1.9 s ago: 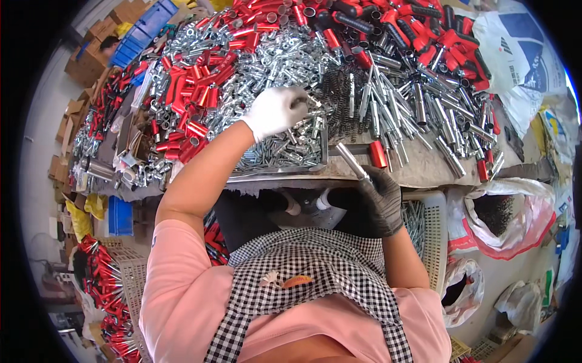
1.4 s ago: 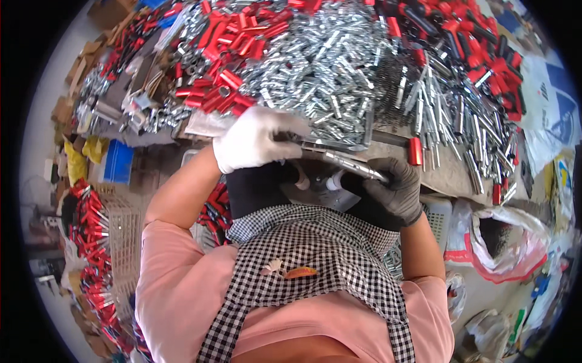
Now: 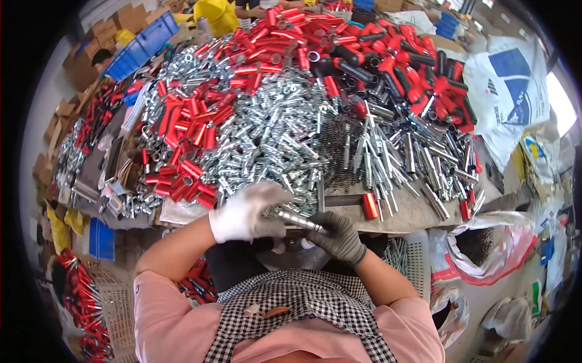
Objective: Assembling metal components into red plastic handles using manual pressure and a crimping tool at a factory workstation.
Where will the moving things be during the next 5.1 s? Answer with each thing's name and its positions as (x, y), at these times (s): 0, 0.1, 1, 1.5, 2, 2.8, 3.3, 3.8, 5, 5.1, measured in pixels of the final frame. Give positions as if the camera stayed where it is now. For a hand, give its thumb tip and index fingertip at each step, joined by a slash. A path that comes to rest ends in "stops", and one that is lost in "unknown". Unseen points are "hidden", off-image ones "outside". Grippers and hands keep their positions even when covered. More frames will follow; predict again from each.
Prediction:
steel plunger rod: (302, 221) (322, 208) (320, 201) (315, 219) hidden hidden hidden hidden hidden hidden
small steel fitting: (276, 211) (303, 196) (300, 186) (288, 210) hidden hidden hidden hidden hidden hidden
steel barrel tube: hidden hidden (393, 73) (256, 211) (275, 272) (290, 242) (289, 254) (290, 257) (358, 252) (351, 259)
left hand: (279, 232)/(290, 198) (300, 194)/(311, 166) (385, 83)/(384, 71) (230, 211)/(241, 205) (267, 262)/(274, 263) (258, 212)/(265, 211) (275, 246)/(275, 248) (281, 254)/(278, 253) (365, 201)/(376, 178) (361, 207)/(368, 202)
right hand: (309, 236)/(311, 221) (320, 221)/(322, 207) (320, 215)/(325, 199) (321, 231)/(323, 216) (278, 291)/(279, 238) (294, 258)/(298, 241) (294, 269)/(295, 246) (296, 267)/(299, 244) (364, 283)/(368, 259) (362, 288)/(364, 261)

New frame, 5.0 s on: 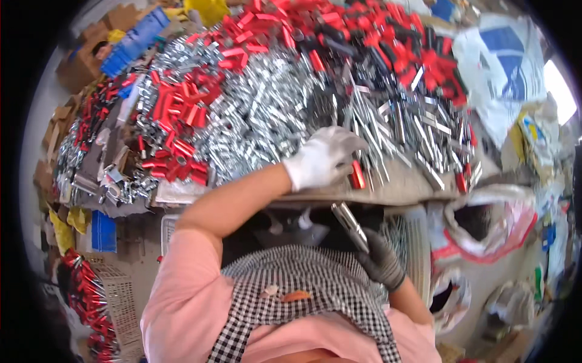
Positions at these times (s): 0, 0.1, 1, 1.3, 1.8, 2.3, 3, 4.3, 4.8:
steel barrel tube: (348, 223) (341, 231) (274, 218) (260, 229) (251, 247) (265, 248) (254, 211) (245, 201) (231, 222)
red metal sleeve: (357, 175) (356, 178) (253, 181) (240, 200) (244, 218) (264, 217) (269, 203) (262, 189) (271, 218)
black coil spring: hidden hidden hidden hidden hidden hidden (279, 191) (281, 178) (296, 213)
red and black pistol-grip handle: hidden hidden hidden hidden hidden hidden hidden (350, 83) (332, 210)
left hand: (351, 169)/(361, 146) (350, 179)/(357, 174) (249, 183)/(260, 162) (234, 202)/(239, 170) (231, 195)/(254, 198) (278, 236)/(280, 240) (274, 216)/(269, 206) (267, 203)/(261, 189) (254, 225)/(253, 215)
right hand: (356, 256)/(359, 231) (354, 261)/(355, 233) (301, 253)/(280, 236) (277, 253)/(261, 240) (281, 248)/(277, 229) (352, 140)/(352, 132) (289, 186)/(281, 175) (350, 73)/(345, 68) (325, 226)/(315, 201)

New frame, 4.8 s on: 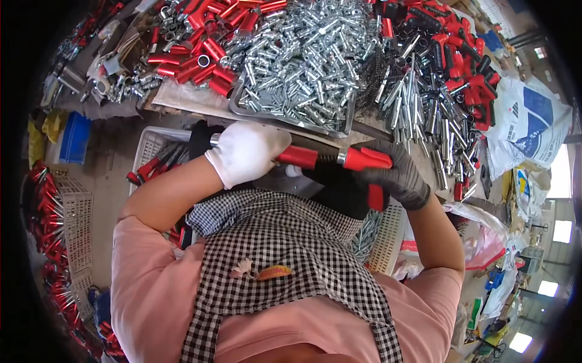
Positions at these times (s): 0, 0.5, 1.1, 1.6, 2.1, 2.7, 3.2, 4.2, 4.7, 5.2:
steel barrel tube: (247, 147) (250, 204) (253, 103) (247, 142) (245, 168) (243, 78) (216, 90) (252, 148) (219, 136) (203, 131)
red metal sleeve: (296, 156) (294, 205) (299, 144) (298, 166) (291, 177) (275, 132) (245, 156) hidden hidden hidden
red and black pistol-grip handle: (371, 170) (352, 189) (330, 186) (337, 194) (336, 187) (298, 174) (262, 185) hidden hidden hidden
left hand: (274, 158)/(276, 146) (276, 229)/(268, 220) (282, 122)/(278, 113) (274, 160)/(277, 143) (274, 191)/(269, 178) (220, 84)/(207, 66) (241, 90)/(221, 110) (257, 158)/(264, 138) (225, 145)/(226, 127) (208, 132)/(213, 133)
right hand: (361, 183)/(354, 154) (341, 211)/(321, 204) (329, 180)/(311, 155) (318, 199)/(320, 176) (318, 191)/(312, 169) (280, 180)/(290, 138) (250, 190)/(255, 151) (267, 139)/(254, 124) (220, 120)/(208, 117) (172, 53)/(185, 46)

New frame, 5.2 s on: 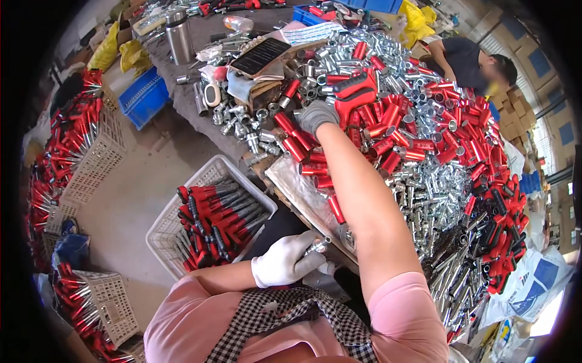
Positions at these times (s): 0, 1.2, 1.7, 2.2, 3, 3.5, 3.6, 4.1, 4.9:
steel barrel tube: (315, 248) (341, 304) (338, 304) (318, 277) hidden hidden hidden hidden (296, 266)
red and black pistol-grip handle: hidden hidden hidden (304, 310) (339, 302) (320, 280) (321, 282) (326, 293) (337, 318)
steel nozzle cap: hidden (364, 309) (360, 307) (333, 258) hidden hidden hidden hidden (278, 247)
left hand: (323, 257)/(320, 253) (351, 319)/(354, 306) (343, 319)/(353, 303) (337, 277)/(334, 272) (346, 275)/(352, 280) (333, 260)/(338, 267) (332, 281)/(332, 274) (322, 285)/(320, 282) (273, 230)/(282, 242)
right hand: (296, 114)/(309, 113) (385, 299)/(397, 277) (370, 316)/(385, 285) (377, 321)/(377, 288) (327, 301)/(330, 292) (328, 263)/(332, 255) (322, 272)/(325, 262) (316, 279)/(313, 268) (343, 294)/(321, 291)

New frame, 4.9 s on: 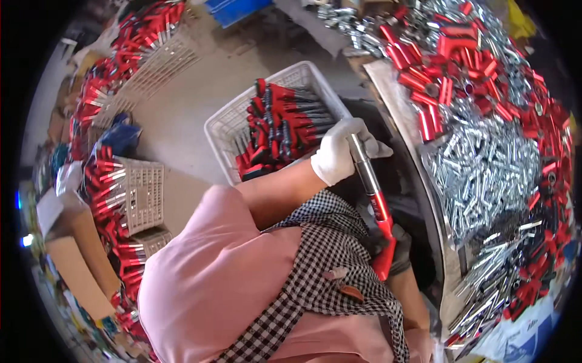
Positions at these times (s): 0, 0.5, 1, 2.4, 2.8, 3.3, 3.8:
red and black pistol-grip handle: (387, 247) (259, 151) (260, 157) hidden hidden hidden hidden
steel plunger rod: hidden hidden hidden (461, 281) (445, 233) (441, 248) (450, 242)
small steel fitting: hidden hidden hidden (466, 274) (474, 225) (467, 248) (471, 231)
left hand: (357, 120)/(363, 135) (262, 139)/(268, 140) (259, 153)/(257, 149) (458, 281)/(476, 262) (468, 233)/(476, 230) (456, 249)/(489, 241) (457, 242)/(484, 228)
right hand: (399, 225)/(376, 216) (348, 192)/(336, 192) (378, 213)/(371, 207) (453, 276)/(478, 266) (436, 248)/(447, 222) (434, 251)/(450, 236) (439, 252)/(448, 237)

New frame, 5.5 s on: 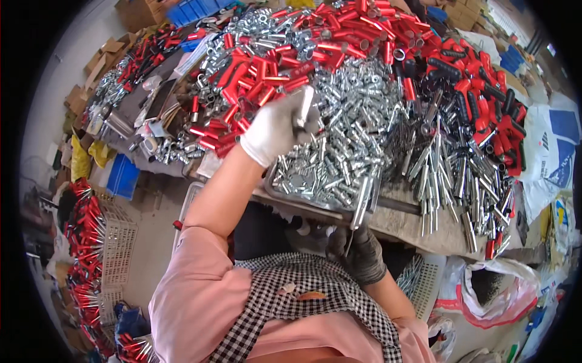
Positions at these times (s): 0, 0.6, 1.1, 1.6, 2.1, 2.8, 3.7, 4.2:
steel plunger rod: (360, 207) (334, 246) (337, 252) (368, 240) (397, 233) (343, 249) (343, 247) (406, 235)
small steel fitting: (372, 172) (320, 242) (320, 242) (353, 211) hidden hidden hidden hidden
steel barrel tube: (303, 108) (432, 105) stops
small steel fitting: hidden hidden hidden hidden (377, 151) (325, 243) (328, 239) (393, 217)
left hand: (309, 102)/(318, 103) (316, 250)/(349, 239) (325, 259)/(337, 241) (357, 230)/(347, 218) (375, 156)/(380, 145) (326, 256)/(335, 240) (328, 250)/(332, 245) (425, 176)/(424, 164)
right hand: (370, 226)/(336, 213) (332, 261)/(327, 233) (333, 272)/(336, 232) (369, 259)/(373, 238) (397, 255)/(400, 240) (332, 258)/(347, 237) (348, 260)/(352, 240) (398, 246)/(407, 233)

